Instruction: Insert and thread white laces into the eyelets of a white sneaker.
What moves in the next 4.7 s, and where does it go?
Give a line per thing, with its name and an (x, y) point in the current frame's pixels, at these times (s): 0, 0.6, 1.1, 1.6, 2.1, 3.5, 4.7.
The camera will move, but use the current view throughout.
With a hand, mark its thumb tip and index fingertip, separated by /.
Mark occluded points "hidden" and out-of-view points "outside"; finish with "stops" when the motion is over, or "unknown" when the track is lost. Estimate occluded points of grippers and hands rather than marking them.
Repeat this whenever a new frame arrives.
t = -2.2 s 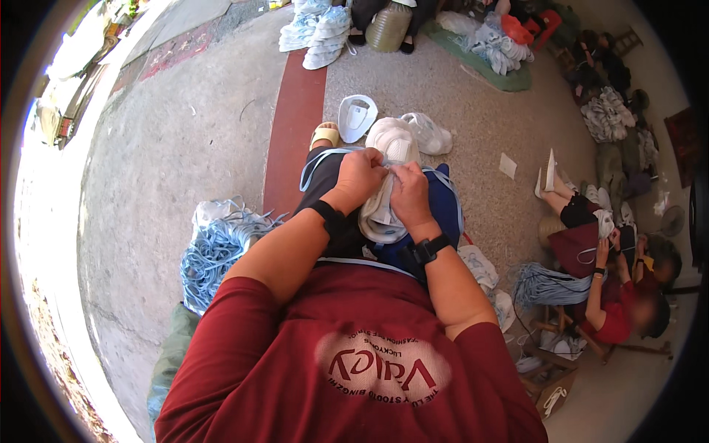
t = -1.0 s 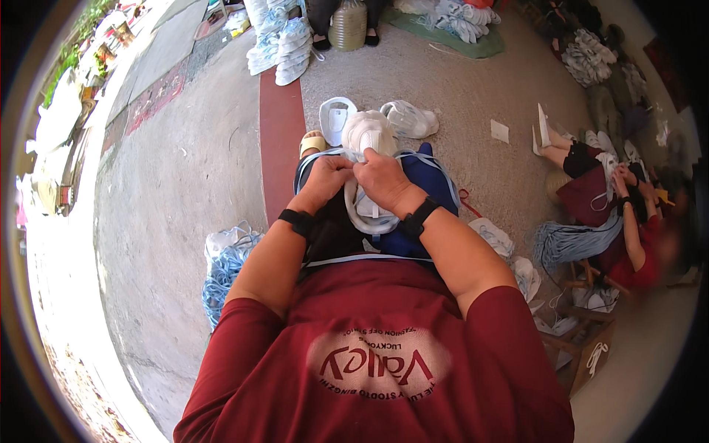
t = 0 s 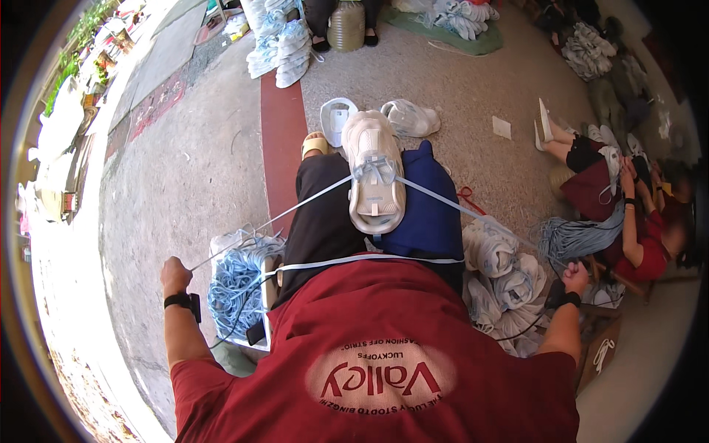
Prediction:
left hand: (187, 263)/(184, 262) (357, 160)/(352, 163) (349, 159)/(346, 159) (353, 156)/(351, 163) (348, 168)/(345, 176) (364, 171)/(362, 168) (374, 164)/(364, 162)
right hand: (574, 255)/(573, 260) (402, 178)/(392, 166) (400, 156)/(402, 156) (395, 163)/(396, 169) (392, 169)/(399, 178) (392, 204)/(394, 184) (385, 205)/(383, 173)

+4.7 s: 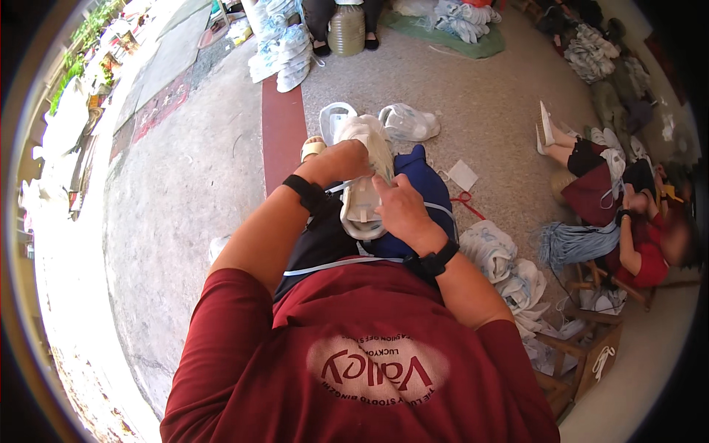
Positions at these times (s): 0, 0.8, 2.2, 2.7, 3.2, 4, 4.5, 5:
left hand: (368, 169)/(358, 166) (365, 187)/(356, 175) (225, 234)/(225, 235) (173, 328)/(174, 329) (247, 254)/(247, 262) (346, 179)/(342, 178) (350, 171)/(351, 176) (358, 174)/(355, 177)
right hand: (379, 209)/(376, 178) (418, 189)/(416, 189) (482, 201)/(481, 199) (566, 291)/(563, 295) (509, 258)/(514, 263) (387, 169)/(396, 174) (385, 180)/(392, 176) (395, 177)/(393, 170)

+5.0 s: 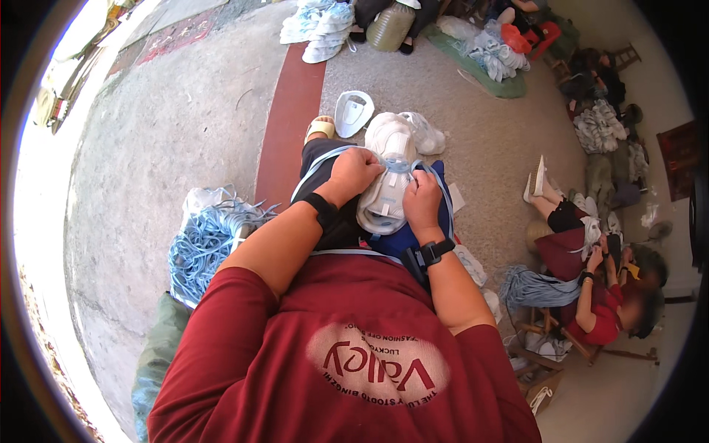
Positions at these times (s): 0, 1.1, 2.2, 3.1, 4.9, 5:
white sneaker: (389, 174) (377, 173) (366, 172) (380, 174) (389, 174) (389, 174)
light blue shoelace: (395, 166) (404, 168) (382, 172) (392, 172) stops
left hand: (379, 168)/(374, 170) (392, 176)/(391, 175) (153, 216)/(153, 215) (377, 152)/(375, 160) (155, 218)/(150, 221) (171, 217)/(164, 220)
right hand: (413, 183)/(413, 175) (414, 215)/(417, 217) (528, 289)/(523, 289) (409, 169)/(407, 178) (552, 323)/(553, 325) (549, 324)/(553, 326)

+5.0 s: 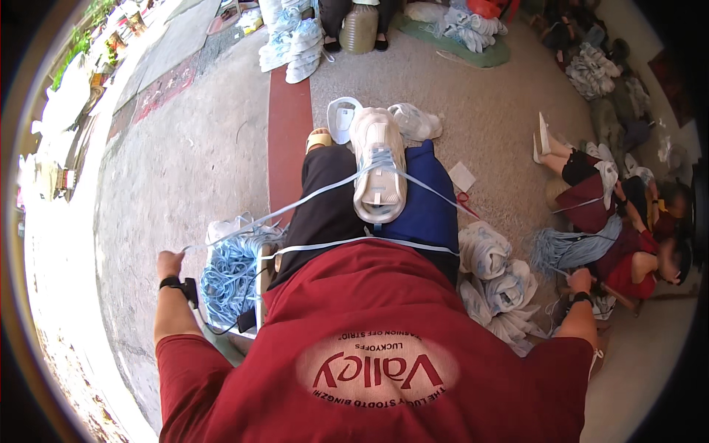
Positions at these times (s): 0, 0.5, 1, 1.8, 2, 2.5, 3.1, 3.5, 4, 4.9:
left hand: (180, 254)/(174, 259) (361, 185)/(357, 187) (357, 162)/(352, 169) (366, 159)/(367, 165) (366, 162)/(364, 167) (378, 172)/(365, 171) (360, 171)/(363, 166) (376, 178)/(376, 173) (371, 171)/(364, 171) (370, 172)/(368, 172)
right hand: (571, 277)/(575, 278) (400, 180)/(402, 179) (398, 162)/(400, 165) (396, 173)/(398, 174) (403, 172)/(403, 172) (402, 169)/(404, 168) (372, 172)/(373, 171) (393, 178)/(397, 176) (397, 170)/(398, 169) (401, 173)/(405, 168)

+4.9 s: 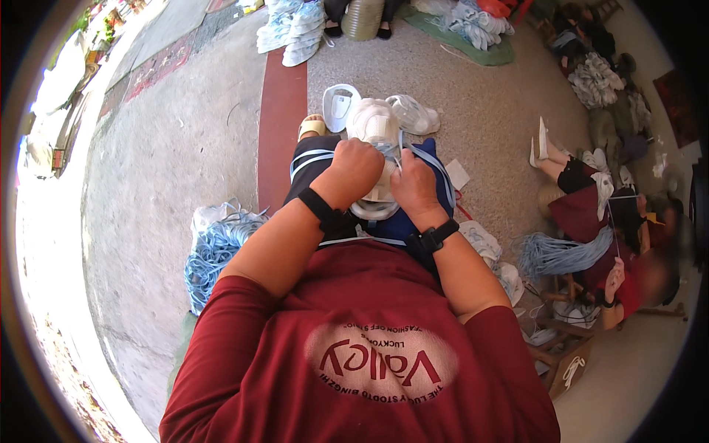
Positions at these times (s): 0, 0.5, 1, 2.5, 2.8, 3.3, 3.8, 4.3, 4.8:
light blue shoelace: (385, 150) (379, 152) (389, 152) (377, 154) (374, 154) (371, 153) (378, 153) stops
left hand: (366, 168)/(364, 167) (362, 171)/(361, 170) (385, 172)/(385, 165) (373, 210)/(372, 206) (372, 209)/(369, 205) (374, 211)/(368, 207) (368, 175)/(369, 168) (361, 174)/(357, 172) (370, 165)/(376, 153)
right hand: (399, 170)/(403, 165) (398, 169)/(397, 168) (398, 167)/(397, 167) (390, 168)/(392, 172) (396, 173)/(396, 174) (385, 171)/(387, 171) (384, 173)/(381, 171) (382, 176)/(382, 176) (381, 174)/(378, 169)

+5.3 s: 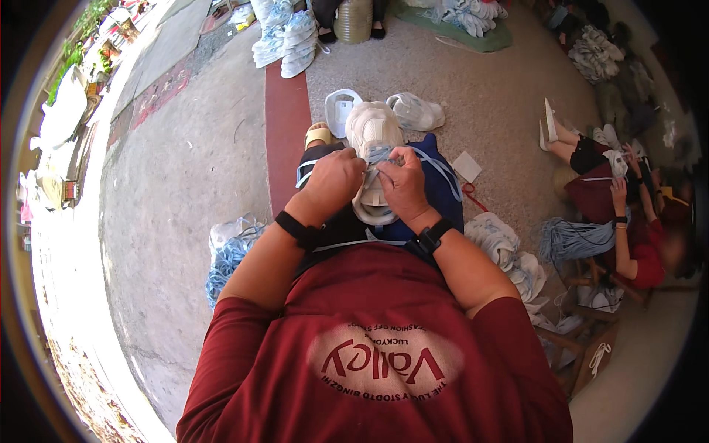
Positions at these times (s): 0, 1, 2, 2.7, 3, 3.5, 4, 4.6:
left hand: (356, 175)/(359, 173) (351, 163)/(344, 165) (362, 153)/(362, 162) (357, 157)/(347, 160) (359, 154)/(356, 166) (359, 149)/(362, 159) (335, 162)/(331, 163) (366, 166)/(362, 161)
right hand: (381, 175)/(378, 164) (413, 174)/(408, 159) (406, 164)/(411, 178) (406, 169)/(412, 182) (405, 170)/(410, 181) (407, 168)/(409, 178) (481, 178)/(486, 168) (401, 187)/(409, 166)

